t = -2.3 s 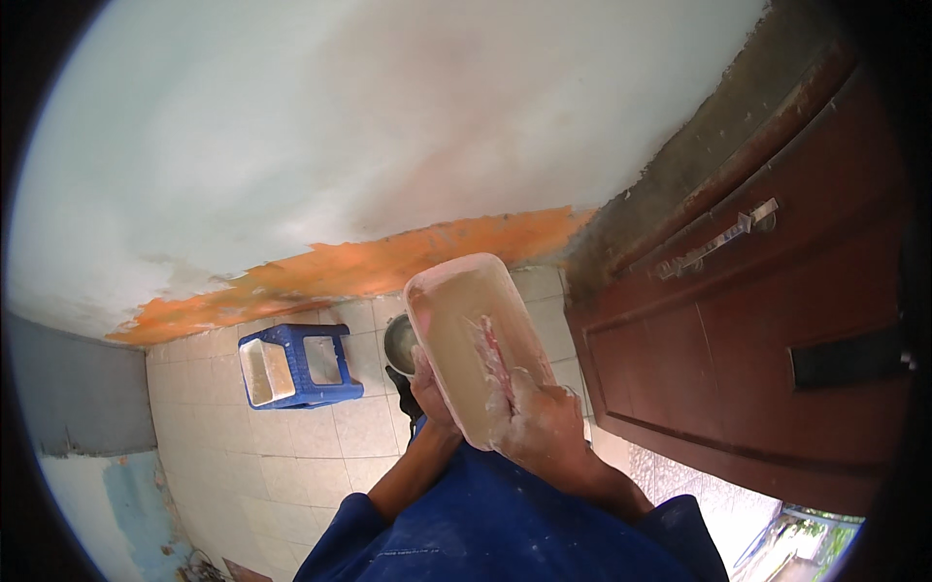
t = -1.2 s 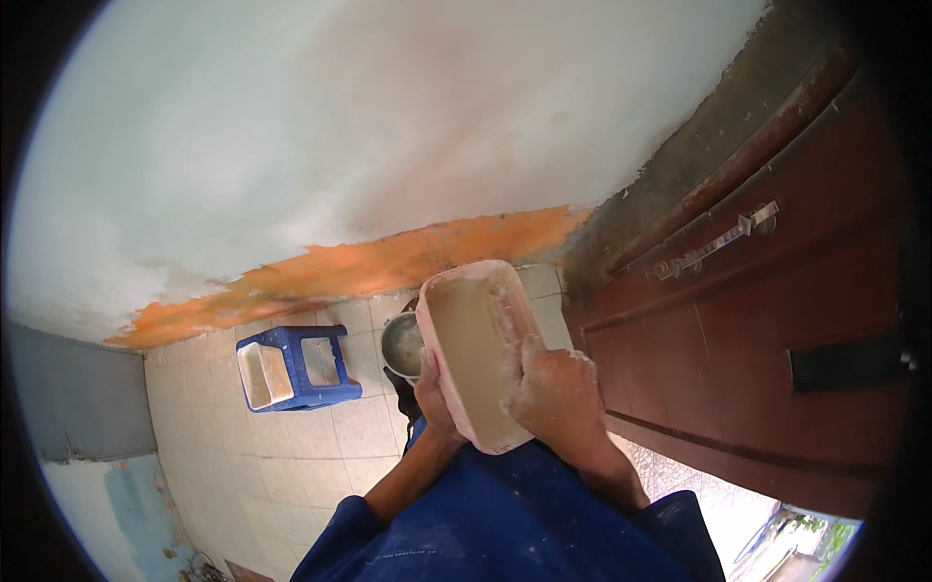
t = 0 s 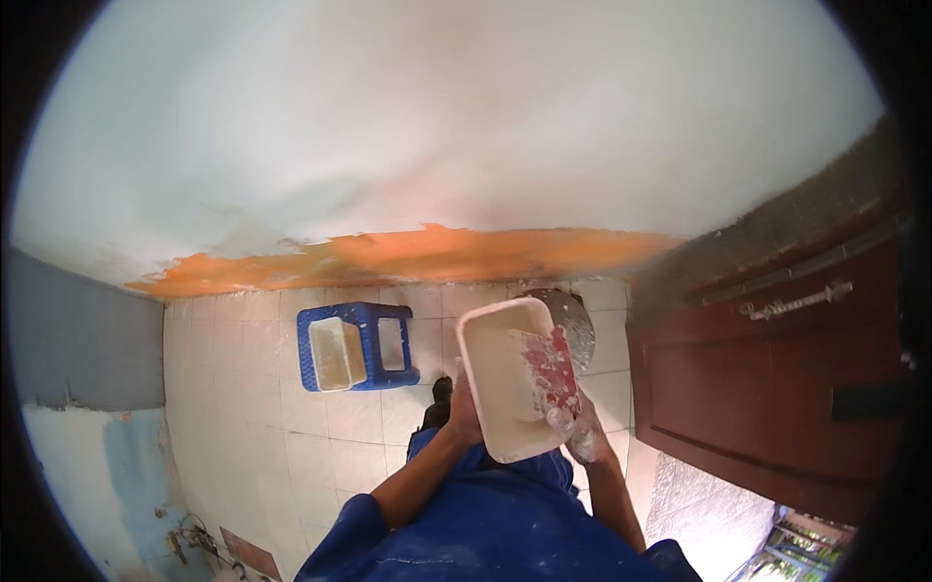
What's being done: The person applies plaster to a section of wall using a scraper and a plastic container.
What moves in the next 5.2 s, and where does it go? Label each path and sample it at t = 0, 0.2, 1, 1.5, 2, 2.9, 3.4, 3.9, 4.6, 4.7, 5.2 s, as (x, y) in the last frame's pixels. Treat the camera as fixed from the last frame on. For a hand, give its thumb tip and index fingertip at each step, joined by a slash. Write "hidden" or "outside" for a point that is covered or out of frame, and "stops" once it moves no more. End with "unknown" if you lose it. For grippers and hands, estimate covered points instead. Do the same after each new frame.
pink plastic plaster tub: (514, 378) (481, 388) (535, 406) (546, 404) (566, 411) (552, 406) (541, 368) (523, 356) (529, 380) (528, 383) (531, 387)
red wide-blade scraper: (546, 372) (508, 383) (558, 416) (567, 414) (583, 425) (571, 417) (563, 378) (550, 359) (553, 379) (553, 383) (555, 389)
blue plastic stool: (357, 346) (357, 346) (357, 346) (357, 346) (357, 346) (357, 346) (357, 346) (357, 346) (340, 301) (345, 300) (388, 285)
small white plastic tub: (336, 354) (336, 354) (340, 350) (380, 327) (492, 338) (493, 293) (546, 293) stops
left hand: (467, 368)/(504, 353) (436, 372)/(457, 362) (359, 364)/(318, 364) (397, 347)/(359, 334) (507, 359)/(471, 334) (521, 313)/(478, 303) (449, 302)/(415, 291) (320, 338)/(323, 362) (331, 326)/(344, 324) (340, 324)/(351, 328) (392, 310)/(398, 314)
right hand: (556, 411)/(552, 371) (503, 418)/(504, 393) (548, 441)/(550, 423) (550, 440)/(563, 419) (565, 447)/(577, 429) (560, 438)/(565, 420) (551, 404)/(558, 382) (546, 386)/(540, 366) (543, 407)/(545, 388) (543, 409)/(545, 390) (550, 412)/(550, 395)

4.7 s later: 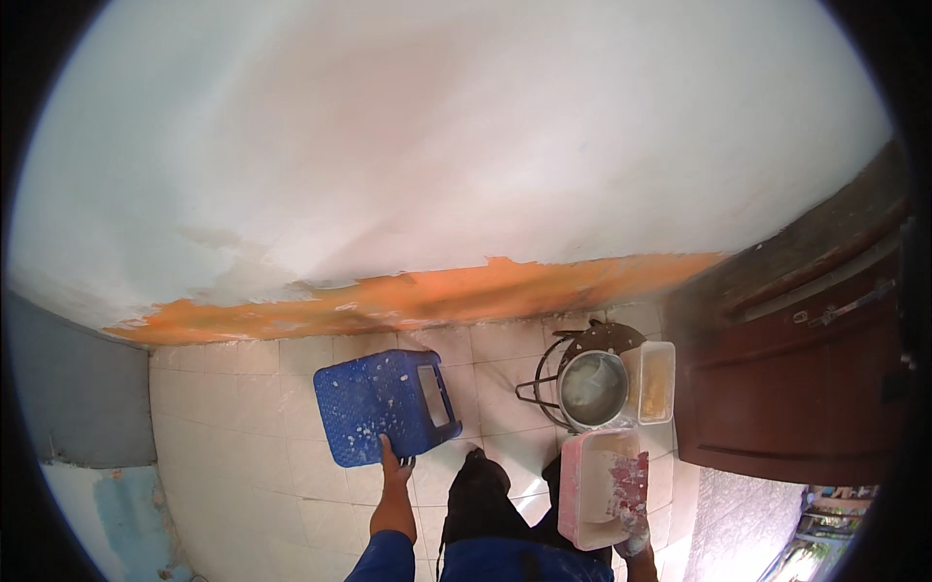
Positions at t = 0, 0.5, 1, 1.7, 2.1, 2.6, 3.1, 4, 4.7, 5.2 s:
pink plastic plaster tub: (601, 489) (604, 493) (618, 496) (652, 454) (640, 474) (643, 482) stops
red wide-blade scraper: (628, 485) (630, 491) (643, 493) (674, 454) (668, 473) stops
blue plastic stool: (383, 406) (431, 389) (480, 390) (466, 407) stops
left hand: (382, 435)/(393, 438) (441, 420)/(445, 423) (486, 424)/(490, 440) (514, 468)/(506, 470) (448, 514)/(440, 514) (463, 514)/(450, 511) (465, 513)/(444, 509) (471, 522)/(445, 518) (482, 508)/(454, 503) (491, 508)/(471, 506)
right hand: (621, 513)/(618, 493) (627, 515)/(623, 496) (641, 512)/(635, 497) (673, 481)/(669, 462) (662, 508)/(656, 484) (667, 512)/(659, 488) (663, 515)/(659, 493) (666, 511)/(657, 490) stops

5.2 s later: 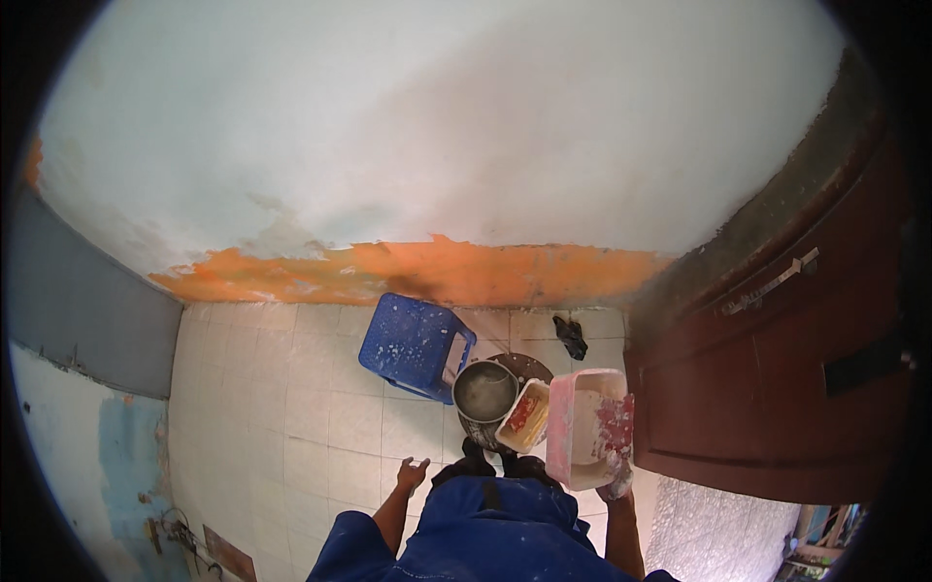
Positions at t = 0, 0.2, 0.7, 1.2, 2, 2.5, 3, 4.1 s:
pink plastic plaster tub: (587, 428) (590, 423) (570, 441) (549, 440) (547, 448) (559, 468) (560, 497) (589, 504)
red wide-blade scraper: (613, 425) (616, 419) (598, 444) (579, 445) (578, 451) (590, 470) (585, 514) (610, 527)
blue plastic stool: (417, 346) (417, 346) (417, 346) (417, 346) (417, 346) (417, 346) (427, 355) (541, 339)
left hand: (430, 460)/(411, 459) (432, 455)/(414, 454) (385, 456)/(368, 452) (368, 454)/(350, 449) (375, 450)/(359, 450) (392, 398)/(378, 416) (410, 381)/(387, 391) (531, 370)/(506, 364)
right hand: (617, 452)/(605, 433) (617, 446)/(610, 426) (596, 473)/(587, 453) (574, 476)/(570, 455) (574, 484)/(565, 460) (572, 503)/(573, 486) (577, 536)/(573, 524) (598, 504)/(589, 495)

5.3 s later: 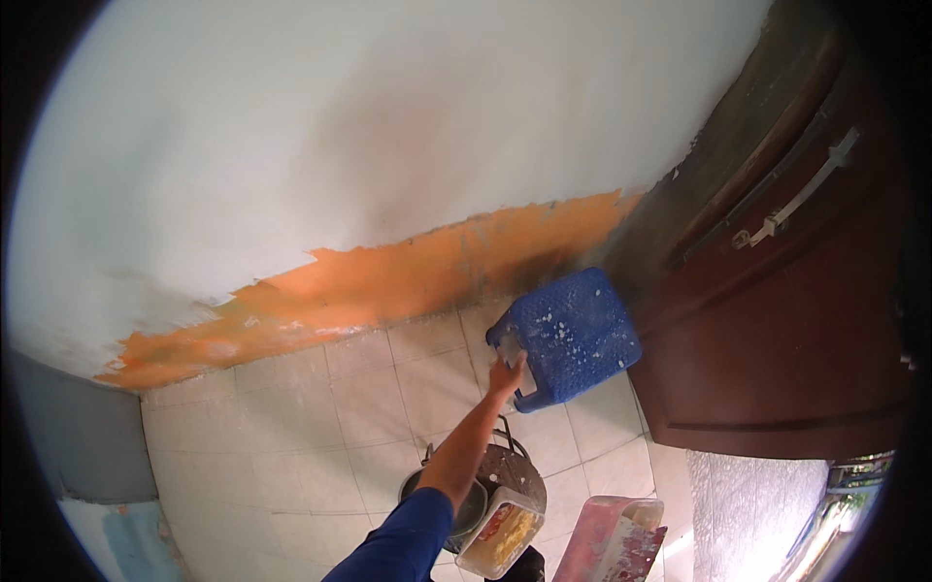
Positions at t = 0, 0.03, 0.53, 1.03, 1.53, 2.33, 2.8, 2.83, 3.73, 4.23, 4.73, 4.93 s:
pink plastic plaster tub: (609, 543) (609, 542) (626, 508) (723, 461) (732, 412) (774, 227) (765, 250) (764, 251) (783, 261) (819, 250) (795, 260) (787, 261)
red wide-blade scraper: (636, 554) (637, 554) (660, 501) (751, 458) (760, 407) (797, 220) (785, 241) (784, 241) (798, 250) (824, 231) (800, 238) (793, 238)
left hand: (525, 353)/(500, 348) (516, 359)/(494, 352) (333, 498)/(324, 507) outside (499, 576)/outside (603, 477)/(594, 478) (579, 549)/(562, 543) (586, 543)/(569, 539) (634, 468)/(606, 473) (833, 267)/(789, 257) (810, 291)/(775, 265) (805, 293)/(765, 263)
right hand: (613, 540)/(600, 523) (615, 541)/(601, 524) (668, 547)/(650, 516) (759, 492)/(738, 470) (765, 439)/(748, 420) (816, 259)/(795, 239) (811, 276)/(794, 257) (808, 279)/(792, 259) (819, 287)/(803, 268) (844, 266)/(825, 254) (851, 239)/(827, 218) (893, 208)/(870, 172)

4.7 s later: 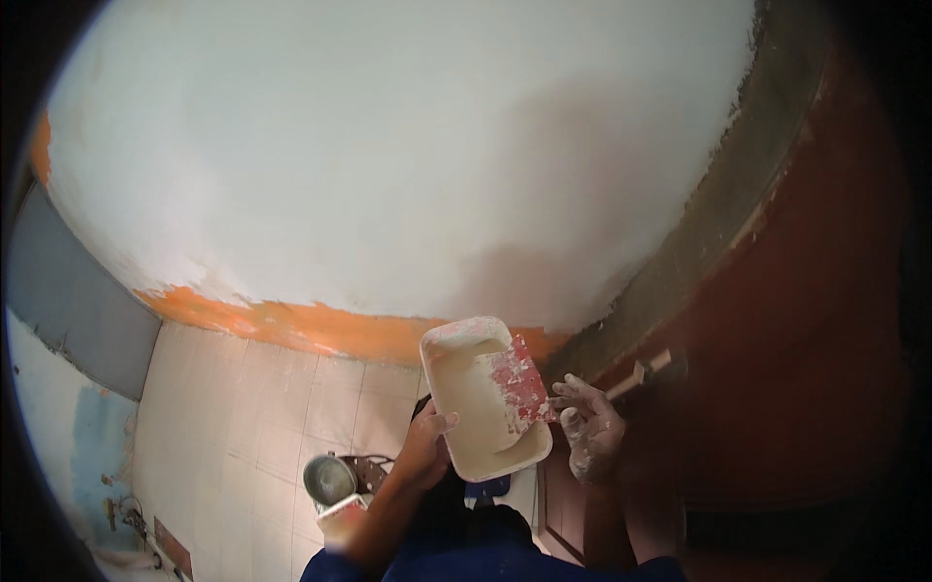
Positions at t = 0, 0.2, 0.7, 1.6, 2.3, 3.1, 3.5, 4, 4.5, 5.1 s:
pink plastic plaster tub: (484, 399) (476, 397) outside hidden hidden hidden hidden hidden hidden hidden
right hand: (573, 404)/(575, 376) (623, 382)/(627, 330) unknown

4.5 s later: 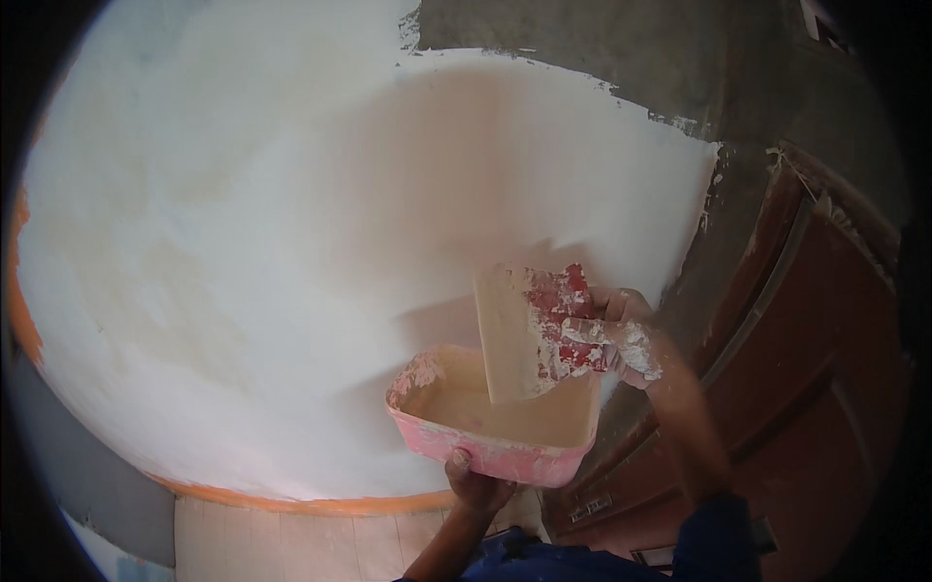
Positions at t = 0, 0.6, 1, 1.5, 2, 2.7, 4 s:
pink plastic plaster tub: (492, 419) (484, 429) (487, 429) (505, 381) (489, 361) (455, 382) (455, 389)
red wide-blade scraper: (536, 326) (519, 336) (536, 328) (576, 102) outside (466, 103) (502, 14)
left hand: (448, 451)/(485, 407) (446, 463)/(473, 415) (445, 465)/(482, 417) (491, 409)/(510, 379) (477, 387)/(494, 355) (429, 408)/(453, 373) (433, 415)/(441, 379)
right hand: (571, 327)/(557, 302) (554, 346)/(547, 314) (570, 323)/(550, 310) (615, 105)/(592, 85) (495, 60)/(478, 37) (498, 140)/(484, 113) (551, 45)/(539, 19)

